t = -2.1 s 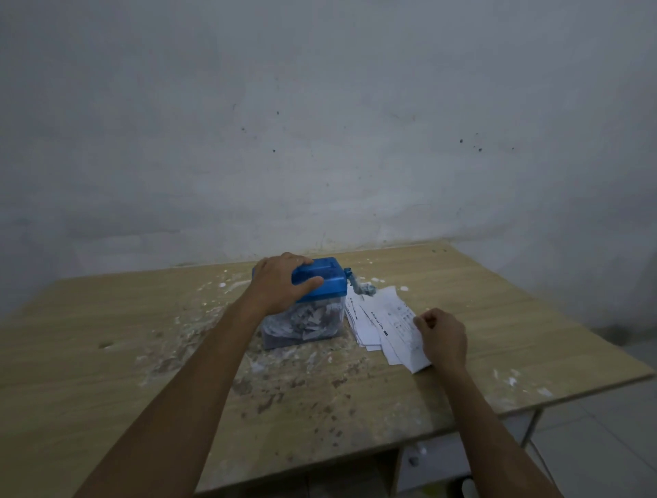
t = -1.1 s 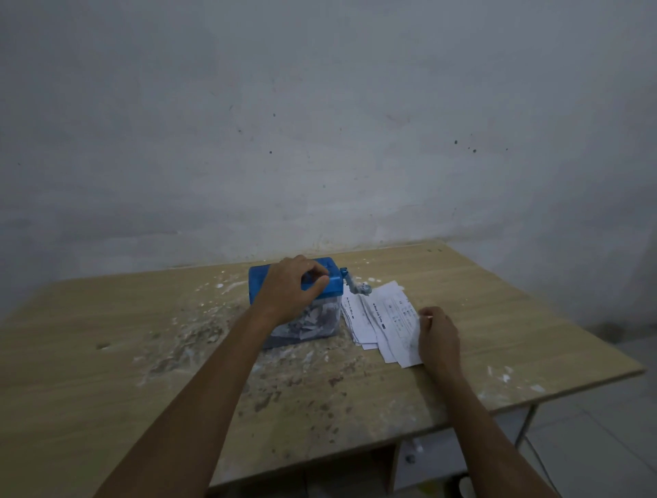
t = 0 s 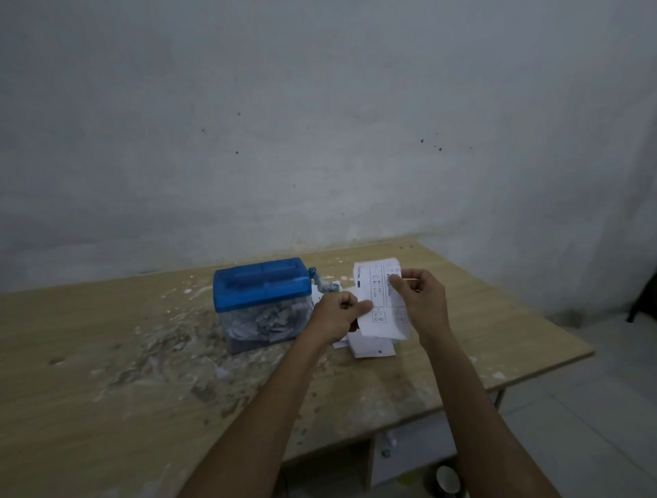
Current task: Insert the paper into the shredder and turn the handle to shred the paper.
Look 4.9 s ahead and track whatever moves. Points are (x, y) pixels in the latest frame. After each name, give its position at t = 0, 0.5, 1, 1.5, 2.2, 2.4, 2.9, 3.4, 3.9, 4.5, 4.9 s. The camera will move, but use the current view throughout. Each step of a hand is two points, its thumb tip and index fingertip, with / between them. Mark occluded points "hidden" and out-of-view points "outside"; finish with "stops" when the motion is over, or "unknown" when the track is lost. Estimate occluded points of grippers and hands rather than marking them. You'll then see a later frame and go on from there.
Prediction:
white paper strip with printed tables: (381, 298) (350, 268) (283, 228) (251, 207) (257, 218) (266, 228) (278, 267) (288, 255) (289, 247) (267, 235) (275, 260)
shredder crank handle: (322, 285) (322, 285) (322, 285) (316, 279) (318, 281) (316, 281) (318, 274) (320, 251) (317, 266) (321, 281) (321, 280)
left hand: (371, 303)/(359, 314) (329, 254)/(335, 263) (266, 221)/(265, 237) (235, 206)/(239, 220) (243, 223)/(245, 233) (250, 231)/(251, 239) (264, 255)/(258, 246) (257, 246)/(259, 253) (258, 240)/(260, 255) (261, 248)/(253, 257) (276, 261)/(256, 263)
right hand: (393, 275)/(398, 275) (368, 261)/(365, 265) (313, 219)/(309, 227) (317, 269)/(318, 275) (323, 272)/(322, 295) (324, 273)/(324, 299) (332, 250)/(328, 281) (329, 235)/(332, 246) (325, 248)/(324, 243) (317, 288)/(315, 293) (324, 286)/(322, 293)

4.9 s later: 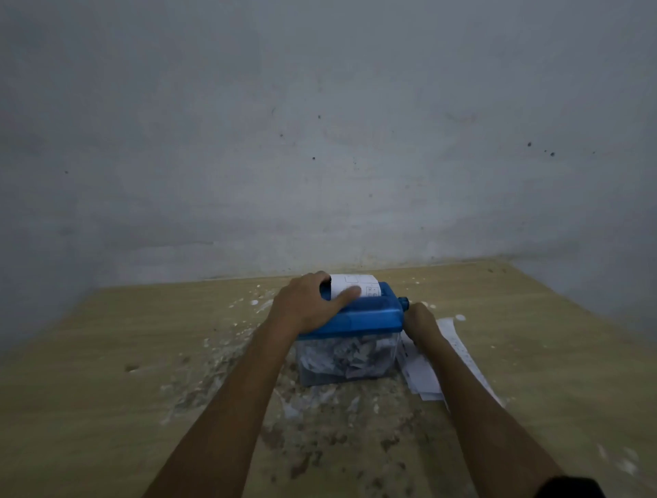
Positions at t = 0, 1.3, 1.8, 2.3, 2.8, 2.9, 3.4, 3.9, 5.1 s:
white paper strip with printed tables: (356, 284) (358, 282) (358, 286) (362, 261) (361, 268) (362, 269) (361, 272) (362, 276) (358, 281)
shredder crank handle: (404, 309) (413, 292) (405, 302) (408, 329) (416, 317) (416, 309) (403, 281) (406, 308) (409, 295)
left hand: (359, 287)/(333, 284) (360, 321)/(336, 281) stops
right hand: (405, 315)/(403, 324) (426, 267)/(417, 293) (396, 280)/(396, 295) (415, 339)/(414, 339) (428, 310)/(421, 330) (426, 292)/(423, 312) (413, 253)/(403, 272) (401, 316)/(400, 323) (424, 272)/(422, 298)

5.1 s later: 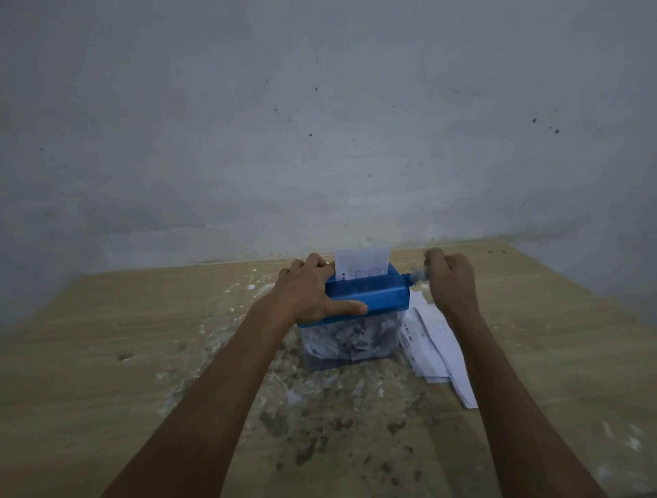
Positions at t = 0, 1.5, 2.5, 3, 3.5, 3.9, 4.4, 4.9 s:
white paper strip with handwriting: (449, 351) (449, 351) (449, 351) (449, 351) (449, 351) (449, 351) (449, 351) (517, 381)
shredder crank handle: (417, 276) (421, 294) (406, 274) (414, 308) (420, 264) stops
left hand: (366, 306)/(338, 276) (366, 304)/(344, 261) (364, 304)/(343, 261) (366, 303)/(344, 261) (366, 303)/(345, 261) (365, 304)/(344, 260) (370, 306)/(341, 259) (361, 305)/(333, 266)
right hand: (430, 253)/(429, 279) (434, 288)/(427, 312) (400, 250)/(400, 269) (420, 313)/(420, 316) (427, 238)/(422, 263) (415, 229)/(408, 256) (446, 297)/(457, 320) (453, 350)/(486, 347)

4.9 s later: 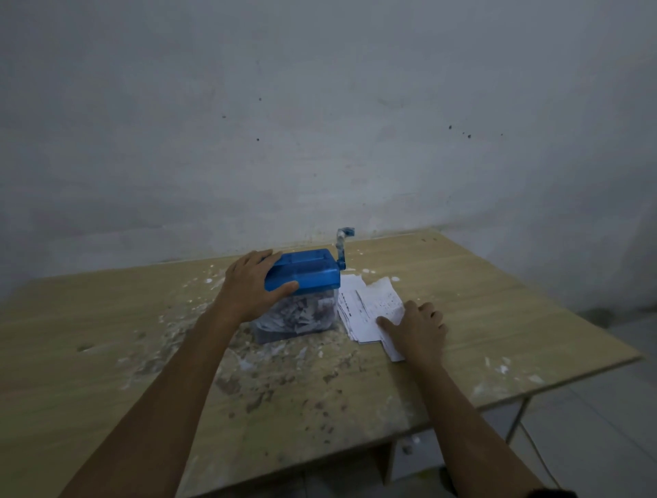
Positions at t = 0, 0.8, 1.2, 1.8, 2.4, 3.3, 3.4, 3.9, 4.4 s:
white paper strip with handwriting: (386, 311) (392, 310) (380, 291) (287, 215) (277, 197) (278, 197) (279, 199) (284, 198) (283, 206)
left hand: (296, 281)/(277, 253) (299, 283)/(291, 260) (326, 267)/(323, 263) (282, 207)/(291, 207) (278, 203)/(285, 201) (277, 211)/(285, 218) (278, 212)/(287, 219) (280, 213)/(287, 219) (278, 225)/(277, 242)
right hand: (381, 317)/(407, 313) (402, 306)/(415, 322) (393, 273)/(391, 284) (328, 192)/(327, 214) (320, 194)/(315, 211) (341, 214)/(341, 214) (344, 218)/(345, 217) (344, 222)/(347, 239) (343, 219)/(340, 243)

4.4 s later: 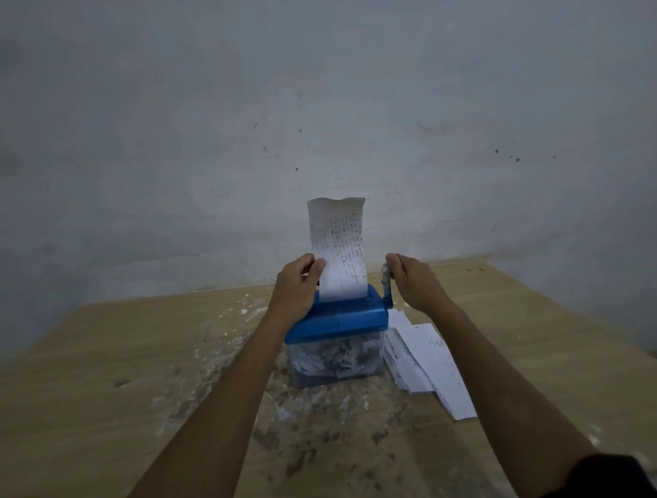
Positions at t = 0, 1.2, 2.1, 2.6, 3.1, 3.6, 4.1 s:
white paper strip with handwriting: (340, 249) (345, 281) (344, 286) (344, 285) (343, 287) (344, 286) (344, 278)
shredder crank handle: (386, 281) (392, 313) (400, 302) (389, 283) (389, 296) (396, 325) (401, 309)
left hand: (321, 259)/(319, 277) (352, 320)/(328, 285) stops
right hand: (390, 253)/(386, 279) (395, 320)/(393, 324) (412, 282)/(410, 315) (399, 256)/(386, 283) (387, 270)/(386, 292) (403, 335)/(404, 338) (415, 300)/(415, 321)

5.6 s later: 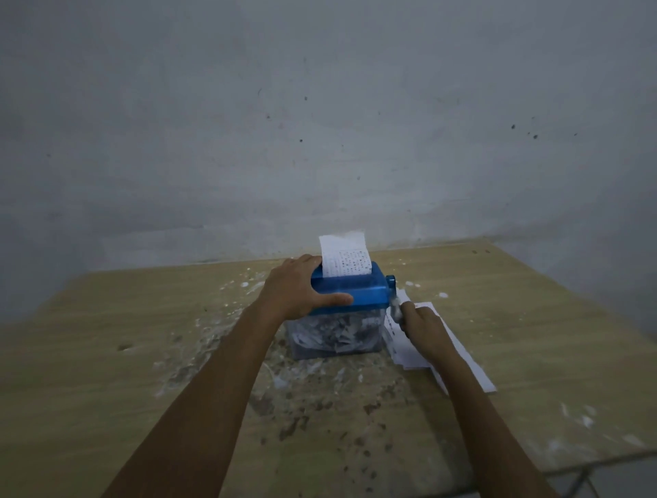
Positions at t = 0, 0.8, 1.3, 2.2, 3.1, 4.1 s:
white paper strip with handwriting: (345, 255) (349, 255) (350, 259) (353, 266) (355, 274) hidden
shredder crank handle: (395, 304) (389, 259) (391, 281) (401, 273) (396, 296) (395, 285)
right hand: (405, 315)/(405, 323) (399, 232)/(386, 257) (384, 267)/(385, 280) (414, 251)/(411, 275) (403, 302)/(402, 307) (392, 286)/(390, 287)

